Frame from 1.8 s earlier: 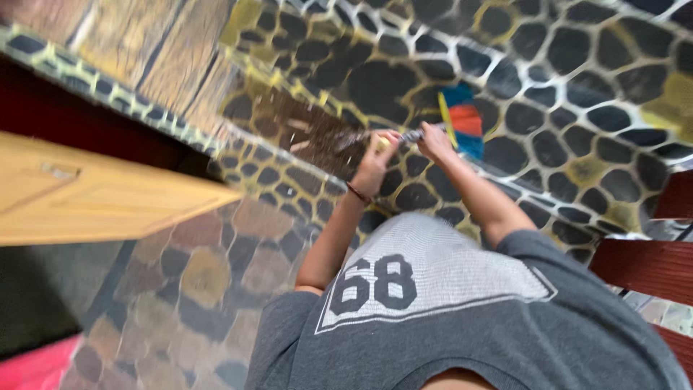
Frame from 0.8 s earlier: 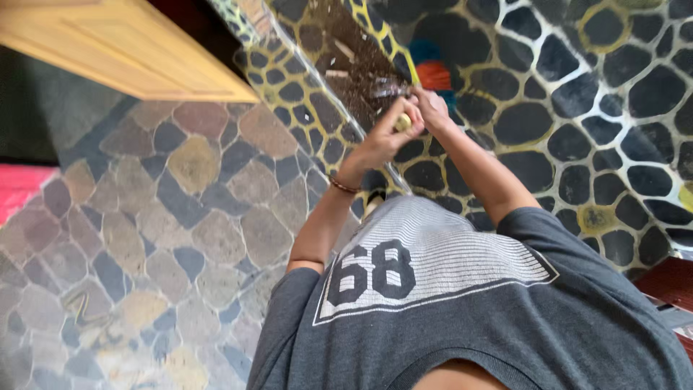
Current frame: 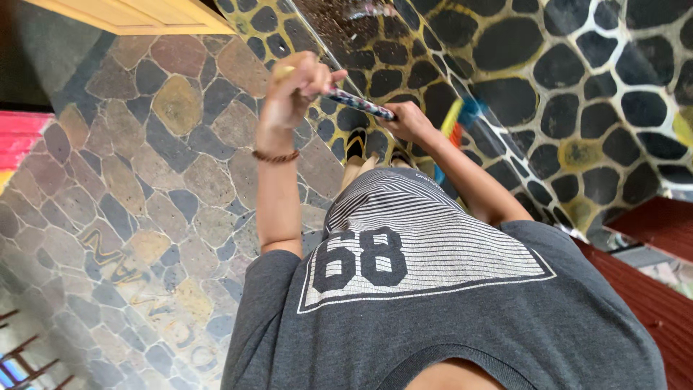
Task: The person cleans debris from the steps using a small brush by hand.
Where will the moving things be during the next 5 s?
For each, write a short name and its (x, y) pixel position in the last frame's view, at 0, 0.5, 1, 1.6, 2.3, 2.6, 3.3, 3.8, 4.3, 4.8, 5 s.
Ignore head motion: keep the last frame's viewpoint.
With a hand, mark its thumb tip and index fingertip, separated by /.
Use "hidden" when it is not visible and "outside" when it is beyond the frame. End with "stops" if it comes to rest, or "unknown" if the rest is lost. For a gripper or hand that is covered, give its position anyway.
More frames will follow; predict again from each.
broom with multicolored bristles and patterned handle: (442, 132) (469, 152) (357, 46) (358, 45) (344, 65) (328, 76) (363, 91) (335, 94) (295, 35) outside outside
left hand: (305, 61)/(300, 87) (406, 94)/(400, 100) (312, 65)/(305, 73) (337, 94)/(332, 98) (379, 115)/(362, 117) (355, 125)/(339, 127) (395, 161)/(374, 159) (383, 144)/(364, 143) (275, 106)/(268, 104) (290, 31)/(284, 38) (329, 27)/(313, 30)
right hand: (380, 121)/(380, 114) (427, 138)/(431, 136) (329, 76)/(334, 76) (346, 91)/(351, 80) (350, 84)/(346, 89) (353, 83)/(339, 99) (371, 125)/(368, 114) (352, 131)/(344, 120) (314, 75)/(314, 61) (319, 27)/(319, 8) (310, 6)/(311, 4)

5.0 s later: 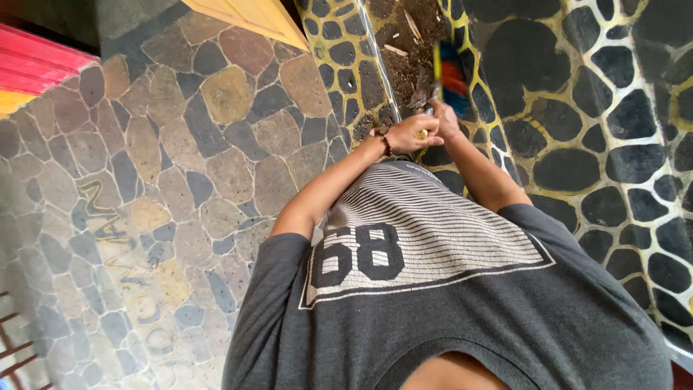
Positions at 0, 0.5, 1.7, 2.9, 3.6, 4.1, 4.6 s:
broom with multicolored bristles and patterned handle: (442, 76) (448, 48) (435, 67) (376, 104) (364, 111) (358, 121) (408, 76)
left hand: (444, 143)/(427, 137) (441, 103)/(424, 101) (427, 99)/(412, 102) (421, 139)/(404, 136) (431, 152)/(412, 141) (413, 145)/(397, 143) (423, 168)/(423, 156)
right hand: (422, 104)/(421, 99) (434, 79)/(435, 76) (416, 95)/(422, 91) (412, 131)/(396, 120) (399, 128)/(402, 115) (389, 127)/(387, 119) (417, 105)/(416, 98)

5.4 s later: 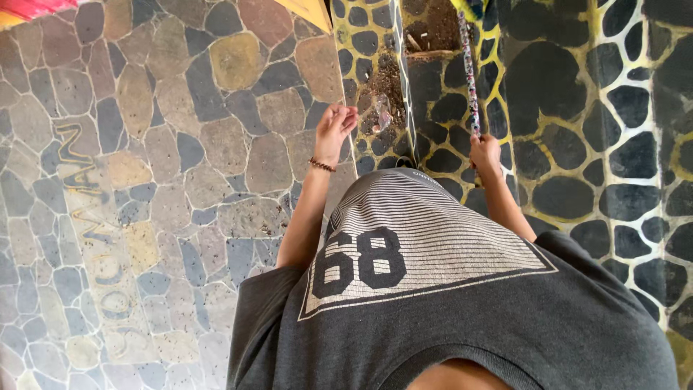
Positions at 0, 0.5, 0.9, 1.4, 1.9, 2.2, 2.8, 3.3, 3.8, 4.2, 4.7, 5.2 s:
broom with multicolored bristles and patterned handle: (468, 60) (459, 66) (435, 79) (415, 96) (420, 107) (447, 87) (434, 104) (411, 125) (417, 109) (454, 97) (479, 120) (449, 128)
left hand: (343, 111)/(347, 111) (344, 111)/(347, 111) (350, 110)/(354, 111) (350, 115)/(355, 115) (351, 122)/(355, 121) (347, 121)/(353, 121) (344, 126)/(349, 125) (354, 130)/(358, 131) (353, 132)/(357, 133) (332, 136)/(336, 135) (355, 123)/(358, 124) (364, 120)/(368, 122)
right hand: (472, 134)/(472, 145) (482, 146)/(481, 162) (468, 144)/(471, 160) (447, 153)/(457, 173) (451, 166)/(456, 181) (479, 176)/(478, 189) (468, 194)/(467, 200) (451, 192)/(447, 203) (432, 152)/(434, 163) (462, 160)/(462, 176) (480, 187)/(477, 198) (455, 191)/(454, 205)

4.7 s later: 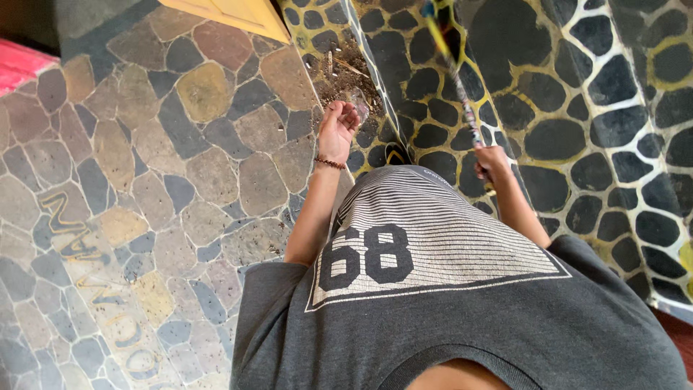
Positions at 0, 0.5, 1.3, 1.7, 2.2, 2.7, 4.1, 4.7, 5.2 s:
broom with multicolored bristles and patterned handle: (455, 78) (428, 95) (416, 6) outside outside outside outside outside (395, 21)
left hand: (336, 106)/(340, 106) (345, 101)/(349, 102) (314, 98)/(317, 98) (314, 80)/(317, 80) (320, 65)/(324, 64) (317, 67)/(321, 66) (307, 57)/(310, 58) (312, 60)/(316, 60) (326, 59)/(329, 60)
right hand: (473, 143)/(473, 155) (450, 154)/(453, 168) (441, 61)/(446, 80) (450, 51)/(454, 65) (443, 51)/(452, 71) (439, 14)/(444, 29) (453, 5)/(456, 21) (452, 42)/(457, 53) (431, 74)/(440, 89)

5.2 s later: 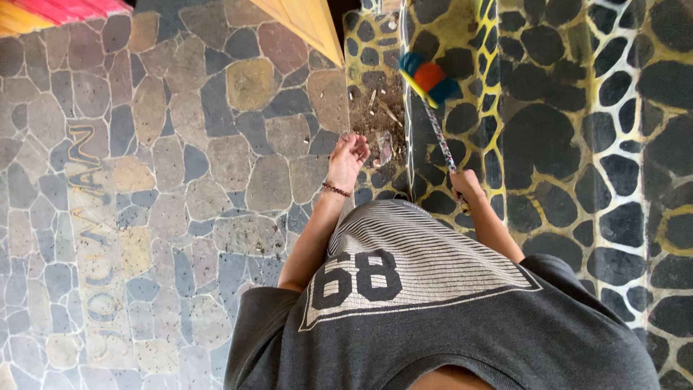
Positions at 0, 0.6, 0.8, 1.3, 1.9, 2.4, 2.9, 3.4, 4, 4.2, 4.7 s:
broom with multicolored bristles and patterned handle: (431, 113) (430, 142) (402, 152) (430, 168) (462, 170) (469, 134) (444, 84) (452, 46) outside (433, 9) outside
left hand: (352, 138)/(355, 139) (342, 165)/(345, 165) (339, 169)/(343, 168) (335, 180)/(339, 179) (348, 178)/(352, 178) (360, 153)/(364, 152) (352, 131)/(354, 132) (332, 105)/(335, 106) (300, 37)/(304, 39) (305, 35)/(310, 37) (318, 6)/(322, 8)
right hand: (448, 170)/(452, 186) (448, 195)/(450, 209) (442, 204)/(446, 216) (439, 219)/(443, 232) (462, 227)/(462, 241) (468, 203)/(468, 213) (479, 170)/(476, 180) (472, 107)/(473, 121) (460, 72)/(458, 86) (451, 61)/(450, 74) (488, 35)/(484, 49)

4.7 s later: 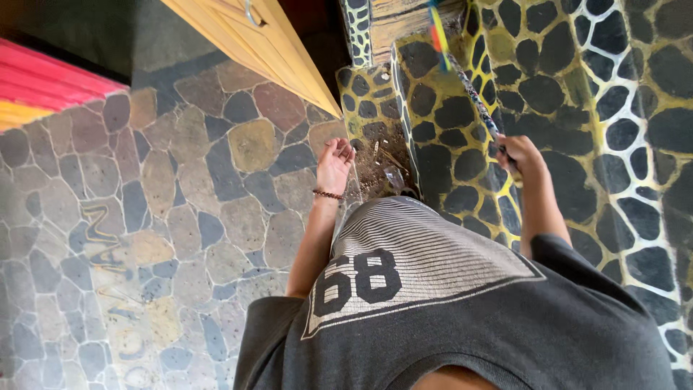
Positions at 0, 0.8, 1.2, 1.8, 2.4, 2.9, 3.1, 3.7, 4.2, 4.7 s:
broom with multicolored bristles and patterned handle: (458, 71) (456, 67) (453, 68) (457, 46) outside outside outside outside (430, 79) outside
left hand: (331, 143)/(335, 142) (339, 128)/(341, 127) (338, 130)/(342, 129) (348, 122)/(351, 121) (371, 116)/(374, 116) (364, 124)/(367, 124) (356, 125)/(360, 127) (374, 129)/(377, 134) (388, 115)/(390, 118) (428, 103)/(431, 106)
right hand: (496, 136)/(494, 148) (501, 116)/(497, 128) (501, 107)/(513, 123) (517, 64)/(534, 75) (588, 93)/(594, 81) (553, 139)/(567, 114) (493, 149)/(499, 129) (519, 110)/(535, 86) (465, 163)/(473, 151) (537, 132)/(545, 111)

